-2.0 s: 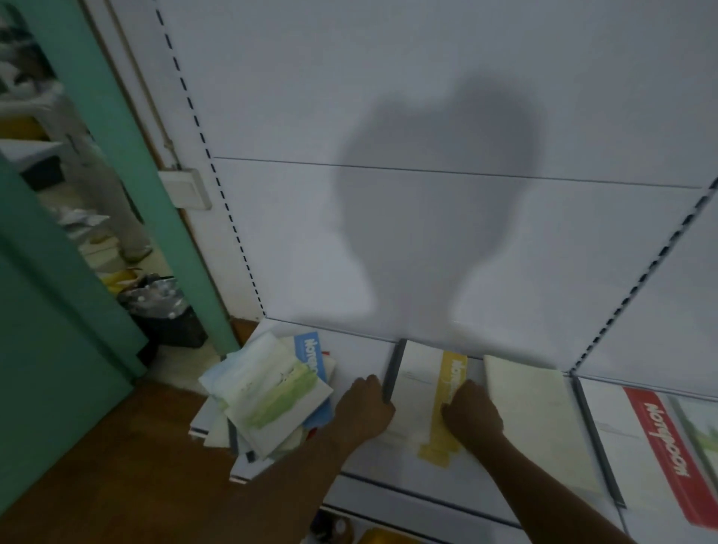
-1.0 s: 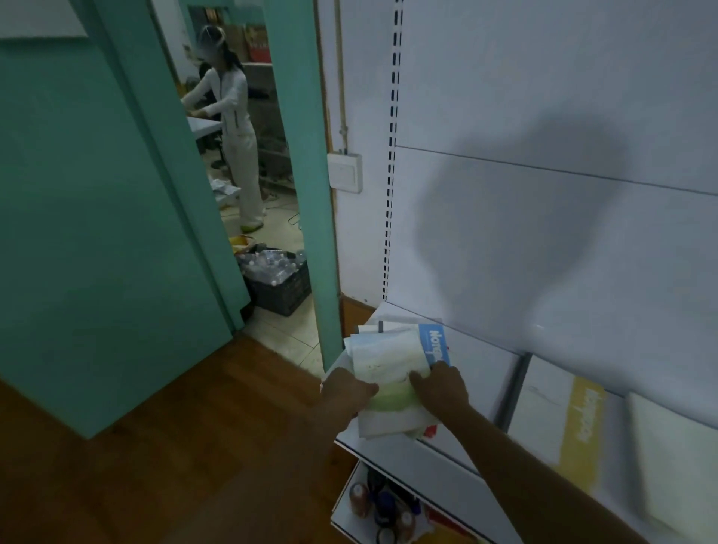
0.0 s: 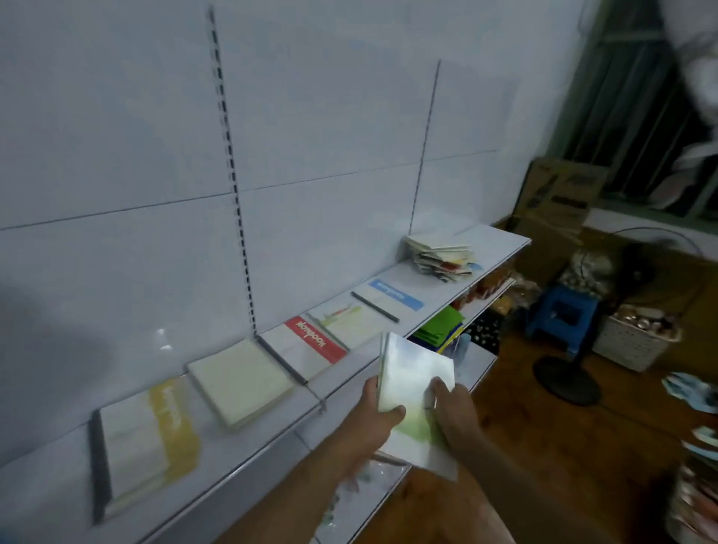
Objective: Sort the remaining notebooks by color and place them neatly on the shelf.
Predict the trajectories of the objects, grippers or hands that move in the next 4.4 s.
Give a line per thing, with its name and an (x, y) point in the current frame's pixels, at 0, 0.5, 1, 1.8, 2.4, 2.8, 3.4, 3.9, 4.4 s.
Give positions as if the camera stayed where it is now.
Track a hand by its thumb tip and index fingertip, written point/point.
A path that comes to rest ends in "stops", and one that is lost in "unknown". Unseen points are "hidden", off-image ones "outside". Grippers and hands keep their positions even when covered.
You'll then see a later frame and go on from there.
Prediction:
white notebooks with green field cover: (416, 402) (557, 386) (551, 342) (367, 304) (353, 312) (352, 319) stops
left hand: (402, 406)/(388, 378) (549, 385)/(531, 360) (539, 336)/(526, 326) (361, 314)/(354, 307) (355, 322)/(340, 323) (337, 309)/(325, 319) outside outside outside
right hand: (436, 377)/(435, 393) (577, 371)/(580, 382) (573, 331)/(575, 332) (371, 294)/(372, 290) (357, 301)/(360, 300) (335, 302)/(330, 296) (136, 521)/(154, 525) outside outside

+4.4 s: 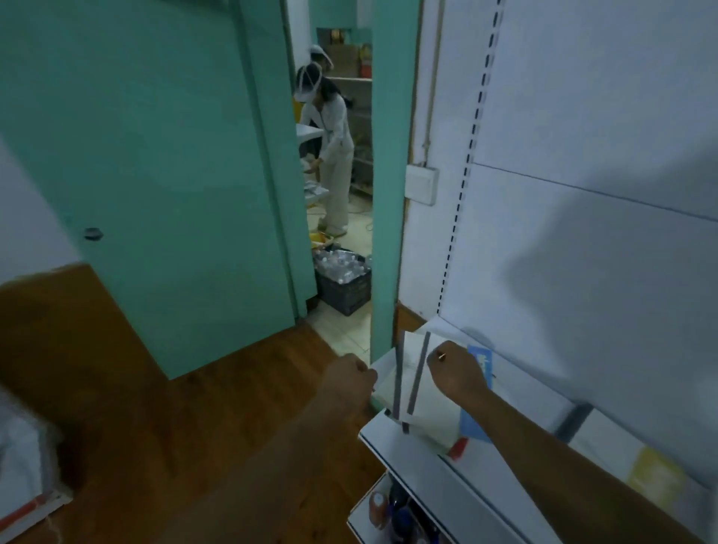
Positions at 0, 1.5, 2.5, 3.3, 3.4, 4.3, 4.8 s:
white notebooks with blue stripe: (447, 393) (583, 493) hidden hidden hidden outside outside
left hand: (368, 369)/(366, 372) (535, 466)/(541, 423) unknown
right hand: (432, 355)/(432, 362) (608, 513)/(602, 517) unknown

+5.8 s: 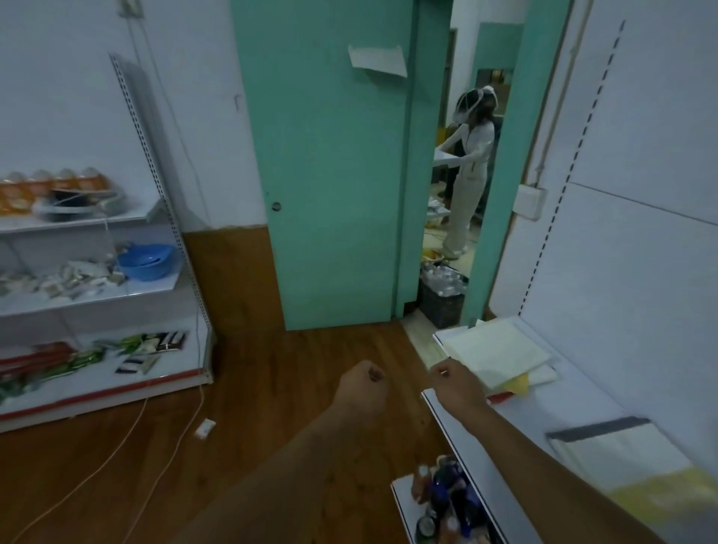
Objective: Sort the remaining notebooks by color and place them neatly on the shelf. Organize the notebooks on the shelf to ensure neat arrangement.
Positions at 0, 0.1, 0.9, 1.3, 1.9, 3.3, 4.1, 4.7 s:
plain cream notebooks: (497, 352) (497, 352) (489, 354) (496, 364) (620, 420) outside stops
white notebook with yellow stripe: (522, 381) (522, 381) (522, 381) (522, 381) (522, 381) (522, 381) (501, 363) (617, 432)
left hand: (380, 379)/(385, 377) (374, 351)/(377, 350) (458, 318)/(455, 315) (471, 331)/(460, 329) (580, 380)/(568, 372) (535, 355)/(532, 353) (475, 350)/(472, 346) (567, 411)/(578, 398)
right hand: (435, 369)/(430, 372) (424, 344)/(419, 347) (508, 344)/(515, 352) (499, 357)/(502, 371) (625, 421)/(621, 439) (585, 390)/(594, 392) (517, 369)/(525, 374) (630, 454)/(647, 473)

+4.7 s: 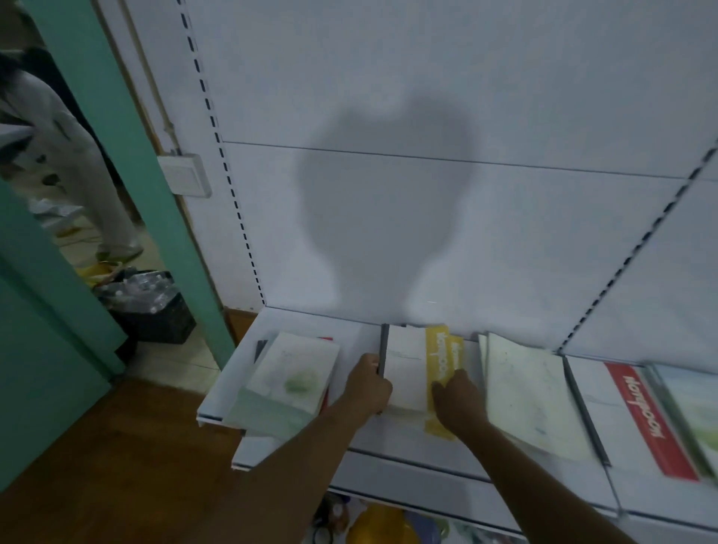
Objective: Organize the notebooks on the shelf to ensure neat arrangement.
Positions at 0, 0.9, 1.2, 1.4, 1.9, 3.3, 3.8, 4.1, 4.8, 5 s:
white notebooks with green tree cover: (286, 384) (290, 383) (285, 389) (299, 384) (490, 401) hidden hidden outside outside outside
left hand: (386, 386)/(379, 361) (261, 387)/(248, 391) (263, 397)/(246, 396) (285, 390)/(270, 379) (472, 420)/(448, 395) unknown
right hand: (439, 380)/(451, 380) (298, 396)/(311, 400) (305, 394)/(322, 401) (315, 397)/(328, 410) (520, 415)/(514, 427) unknown

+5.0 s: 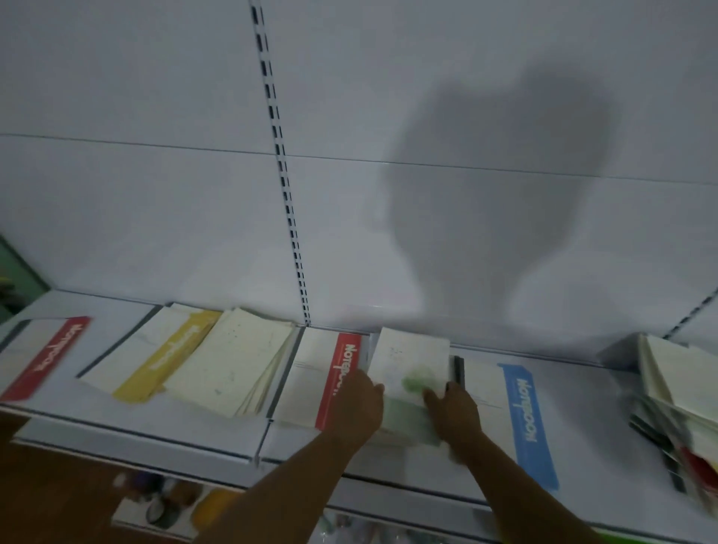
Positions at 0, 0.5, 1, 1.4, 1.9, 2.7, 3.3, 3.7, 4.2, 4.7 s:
white notebooks with red stripe: (39, 357) (39, 357) (39, 357) (39, 357) (39, 357) (39, 357) (39, 357) (41, 365) (32, 359) (50, 323)
left hand: (381, 379)/(366, 380) (353, 380)/(331, 375) outside outside outside outside outside outside outside/(7, 318) outside/(18, 286)
right hand: (425, 388)/(437, 394) (385, 364)/(396, 347) (44, 484)/(55, 495) outside outside outside outside (40, 335)/(57, 342) (30, 334)/(24, 344) (40, 308)/(34, 318)

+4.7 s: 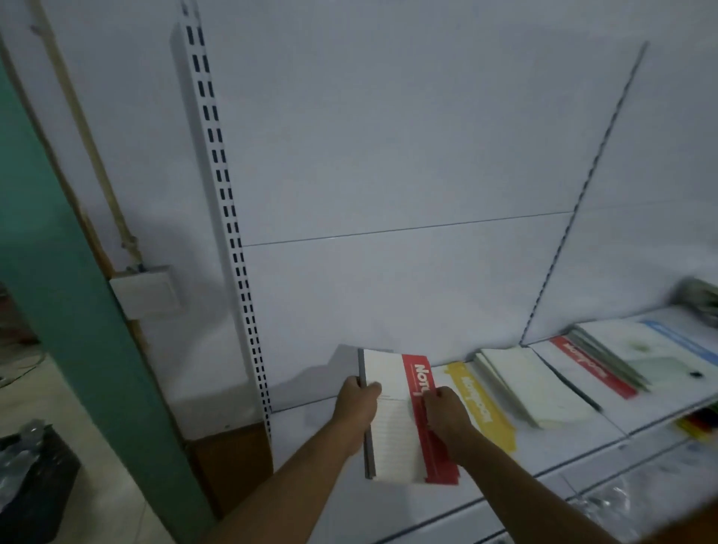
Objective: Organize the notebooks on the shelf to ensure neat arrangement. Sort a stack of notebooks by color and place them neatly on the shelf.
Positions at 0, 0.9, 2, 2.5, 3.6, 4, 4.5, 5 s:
white notebooks with red stripe: (406, 415) outside outside outside (633, 361) (616, 361) (619, 361) (628, 354)
left hand: (379, 387)/(378, 386) outside outside outside (618, 367)/(602, 363) (614, 365)/(580, 359) (602, 356)/(597, 359) (694, 333)/(697, 339)
right hand: (432, 392)/(422, 407) outside outside outside (631, 349)/(627, 350) (604, 353)/(603, 351) (601, 355)/(599, 355) outside

